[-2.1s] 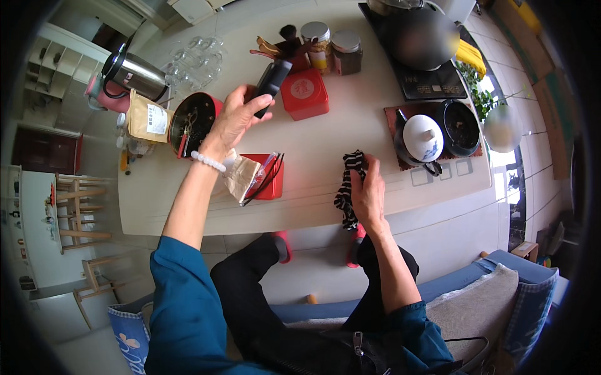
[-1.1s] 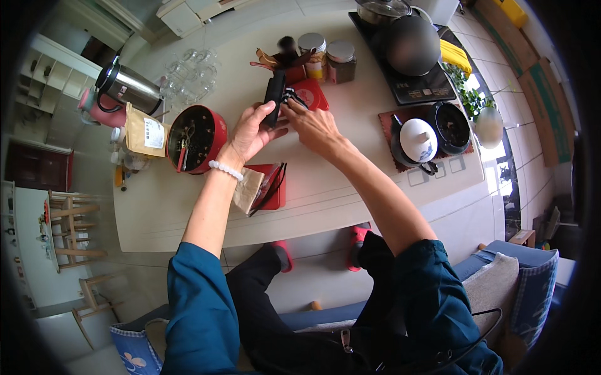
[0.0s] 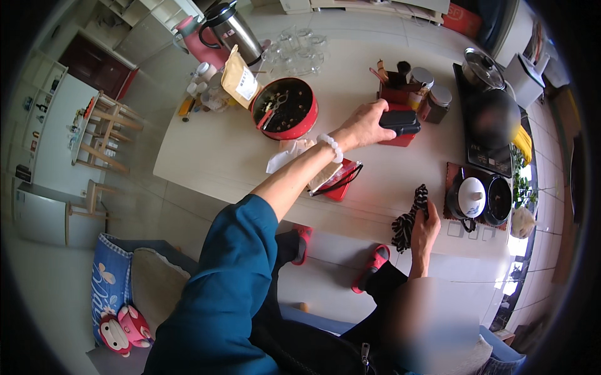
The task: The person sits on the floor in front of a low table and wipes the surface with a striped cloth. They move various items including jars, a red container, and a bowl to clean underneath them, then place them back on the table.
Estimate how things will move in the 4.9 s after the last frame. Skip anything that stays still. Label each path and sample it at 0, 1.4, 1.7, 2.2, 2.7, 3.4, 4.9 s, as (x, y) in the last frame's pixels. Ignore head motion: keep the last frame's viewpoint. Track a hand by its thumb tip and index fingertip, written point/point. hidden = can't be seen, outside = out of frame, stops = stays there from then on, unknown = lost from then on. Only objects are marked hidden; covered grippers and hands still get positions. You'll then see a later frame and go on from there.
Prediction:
black and white striped cloth: (408, 221) (392, 262) (402, 227) (405, 215) (407, 217) (403, 217) (390, 214)
small black case: (398, 122) (345, 284) (185, 187) (186, 99) (213, 86) (208, 91) (208, 91)
folded beige napkin: (324, 175) (324, 175) (324, 175) (324, 175) (324, 175) (324, 175) (296, 155)
left hand: (393, 136)/(384, 113) (336, 283)/(327, 263) (196, 197)/(181, 182) (194, 104)/(185, 108) (219, 90)/(207, 91) (217, 132)/(206, 129) (279, 155)/(283, 153)
right hand: (422, 210)/(425, 197) (403, 243)/(409, 227) (403, 215)/(407, 209) (400, 216)/(404, 206) (403, 218)/(407, 208) (395, 219)/(400, 208) (380, 209)/(383, 202)

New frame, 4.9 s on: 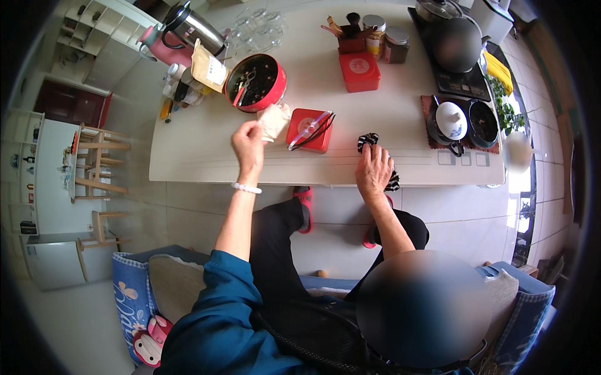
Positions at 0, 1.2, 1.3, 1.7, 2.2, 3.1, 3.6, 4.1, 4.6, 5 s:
black and white striped cloth: (376, 157) (382, 156) (383, 156) (385, 156) (387, 154) (391, 152) (392, 152) (392, 157) (382, 157) (339, 125)
folded beige napkin: (272, 122) (244, 147) stops
eyeglasses with black arms: (312, 131) (319, 130) (318, 130) (317, 132) (239, 156) (207, 110) (212, 111) (213, 104) (205, 105) (205, 105)
left hand: (256, 127)/(260, 124) (308, 143)/(301, 139) (308, 145)/(301, 141) (303, 141)/(301, 142) (238, 160)/(234, 160) (209, 121)/(203, 124) (211, 125)/(206, 125) (200, 114)/(196, 112) (284, 153)/(266, 132) (330, 150)/(288, 129)
right hand: (365, 155)/(366, 147) (373, 154)/(374, 145) (373, 154)/(375, 144) (376, 154)/(378, 143) (380, 155)/(381, 142) (386, 155)/(387, 143) (387, 155)/(388, 144) (384, 159)/(385, 148) (374, 157)/(375, 148) (343, 135)/(340, 124)

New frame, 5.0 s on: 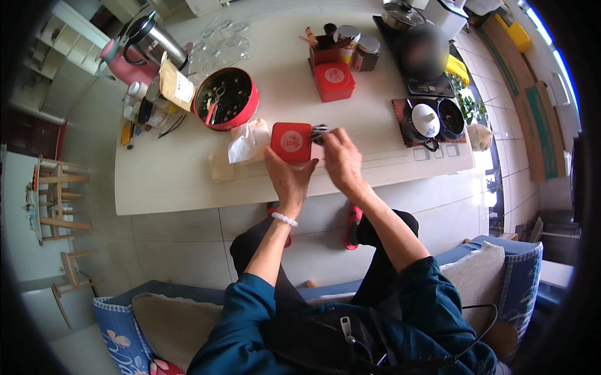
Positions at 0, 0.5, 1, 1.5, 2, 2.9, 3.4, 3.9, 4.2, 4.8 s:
black and white striped cloth: (322, 135) (305, 138) (313, 134) (376, 107) (369, 90) (369, 131) (361, 159) (357, 156) stops
red square tin: (291, 143) (290, 134) (286, 142) (293, 142) (292, 144) (291, 143) (351, 120) (384, 82) (381, 82) (376, 78)
left hand: (313, 161)/(269, 144) (303, 155)/(275, 142) (305, 160)/(272, 144) (308, 163)/(269, 146) (306, 166)/(267, 147) (305, 164)/(266, 146) (349, 144)/(323, 113) (381, 102)/(362, 68) (374, 98)/(361, 69) (365, 95)/(357, 70)
right hand: (327, 144)/(323, 134) (277, 151)/(280, 147) (286, 136)/(288, 136) (367, 122)/(370, 108) (357, 94)/(352, 84) (361, 140)/(364, 124) (347, 163)/(349, 151) stops

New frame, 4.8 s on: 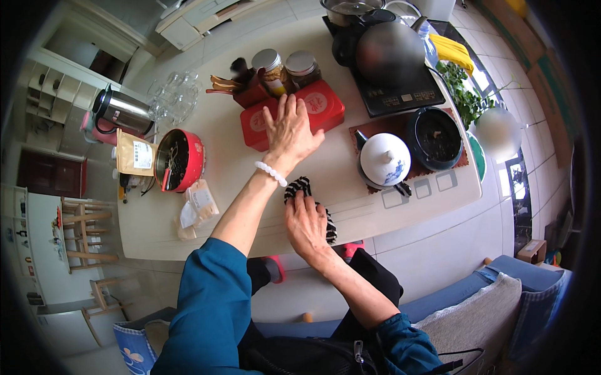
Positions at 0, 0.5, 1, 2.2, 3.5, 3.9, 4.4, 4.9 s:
red square tin: (259, 126) (259, 126) (269, 124) (276, 117) stops
left hand: (313, 129)/(298, 100) (246, 118)/(233, 107) (227, 107)/(239, 107) (235, 96)/(249, 97) (305, 140)/(260, 109) (310, 131)/(277, 103) (312, 130)/(281, 103) (298, 143)/(260, 113)

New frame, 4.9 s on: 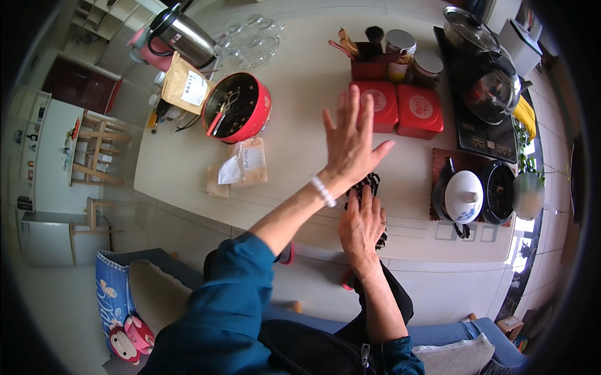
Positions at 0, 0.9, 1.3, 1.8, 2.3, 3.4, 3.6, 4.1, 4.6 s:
black and white striped cloth: (368, 204) (369, 202) (369, 203) (370, 203) (369, 202) (339, 211) (348, 223) (357, 230) (334, 207)
round red bowl: (237, 108) (244, 106) (261, 101) (287, 89) stops
soft tissue pack: (244, 162) (244, 162) (244, 162) (244, 162) (244, 162) (268, 162) (352, 172) (391, 176) (391, 176)
left hand: (384, 142)/(363, 95) (213, 125)/(220, 125) (230, 119)/(236, 118) (251, 102)/(259, 102) (228, 136)/(225, 127) (271, 185)/(263, 182) (326, 194)/(325, 185) (355, 198)/(367, 185) (232, 195)/(221, 190)
right hand: (352, 211)/(355, 192) (356, 210)/(360, 188) (356, 210)/(360, 189) (355, 207)/(359, 189) (355, 208)/(359, 187) (322, 219)/(319, 206) (316, 224)/(313, 215) (320, 221)/(317, 213) (322, 215)/(316, 204)

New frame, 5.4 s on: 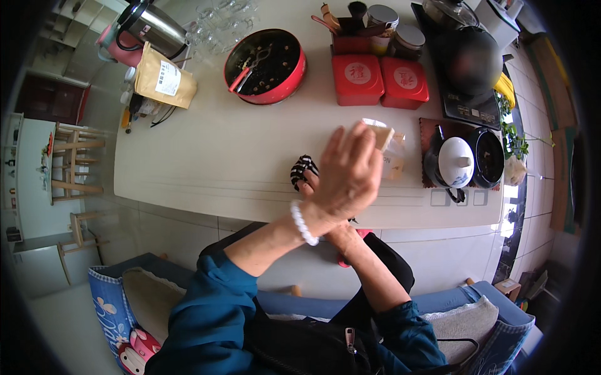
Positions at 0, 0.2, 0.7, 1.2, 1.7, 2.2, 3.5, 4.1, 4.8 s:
black and white striped cloth: (308, 176) (305, 179) (316, 176) (229, 123) (209, 89) (187, 189) (222, 126) (194, 143) (155, 182)
folded beige napkin: (377, 137) (383, 159) (371, 158) stops
left hand: (370, 161)/(368, 152) (379, 185)/(377, 168) (242, 251)/(232, 236) (230, 214)/(227, 209) (224, 214)/(221, 208) (192, 245)/(191, 245) (147, 194)/(147, 192) (142, 185)/(143, 183) (145, 181)/(146, 179)
right hand: (306, 198)/(303, 179) (308, 197)/(301, 185) (304, 174)/(300, 159) (234, 126)/(230, 110) (217, 97)/(212, 85) (187, 191)/(185, 177) (226, 123)/(227, 107) (203, 144)/(200, 130) (174, 96)/(190, 88)

